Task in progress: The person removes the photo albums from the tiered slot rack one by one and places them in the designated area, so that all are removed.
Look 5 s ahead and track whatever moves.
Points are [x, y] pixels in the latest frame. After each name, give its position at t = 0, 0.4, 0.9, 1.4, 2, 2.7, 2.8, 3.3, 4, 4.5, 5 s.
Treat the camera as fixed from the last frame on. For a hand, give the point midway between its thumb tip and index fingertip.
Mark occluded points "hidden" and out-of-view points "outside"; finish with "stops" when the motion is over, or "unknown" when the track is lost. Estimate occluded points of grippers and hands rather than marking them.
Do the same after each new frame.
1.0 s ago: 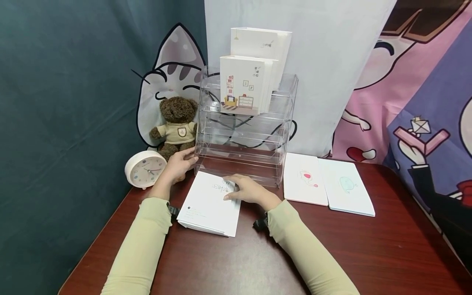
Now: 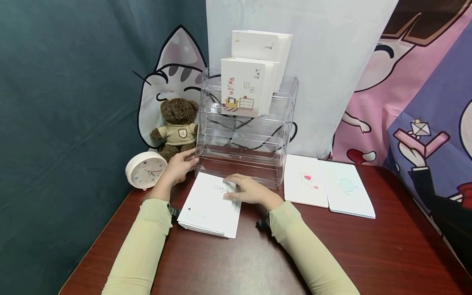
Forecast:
white photo album with yellow armchair cover: [246, 88] [246, 88] [246, 88] [246, 88] [244, 88] [243, 92] [243, 92] [243, 95] [241, 97] stops
right hand: [223, 189] [224, 178] [234, 147] [245, 95] [250, 68] [242, 79] [242, 80] [243, 84] [245, 91] [248, 97] [251, 100]

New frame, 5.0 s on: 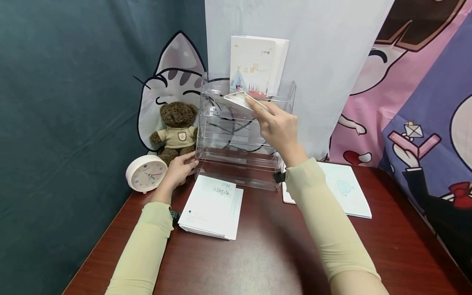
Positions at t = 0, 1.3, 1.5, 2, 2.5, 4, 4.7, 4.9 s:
white photo album with yellow armchair cover: [242, 104] [247, 138] [248, 140] [253, 160] [264, 181] [262, 208] [258, 213] [257, 213]
right hand: [251, 104] [264, 140] [267, 142] [273, 156] [278, 169] [266, 186] [264, 192] [264, 192]

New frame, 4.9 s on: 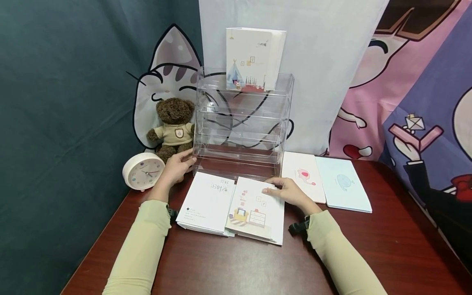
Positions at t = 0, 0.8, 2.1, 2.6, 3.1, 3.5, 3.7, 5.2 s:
right hand: [263, 189] [261, 188] [260, 188] [259, 184] [256, 184] [258, 169] [259, 148] [253, 45]

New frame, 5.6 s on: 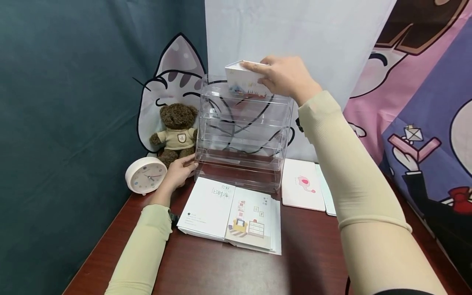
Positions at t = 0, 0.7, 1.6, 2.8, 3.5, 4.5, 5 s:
white photo album with blue teepee cover: [249, 80] [248, 79] [262, 96] [296, 166] [303, 191] [303, 222] [302, 225]
right hand: [250, 71] [252, 73] [279, 95] [317, 164] [323, 177] [307, 198] [303, 203]

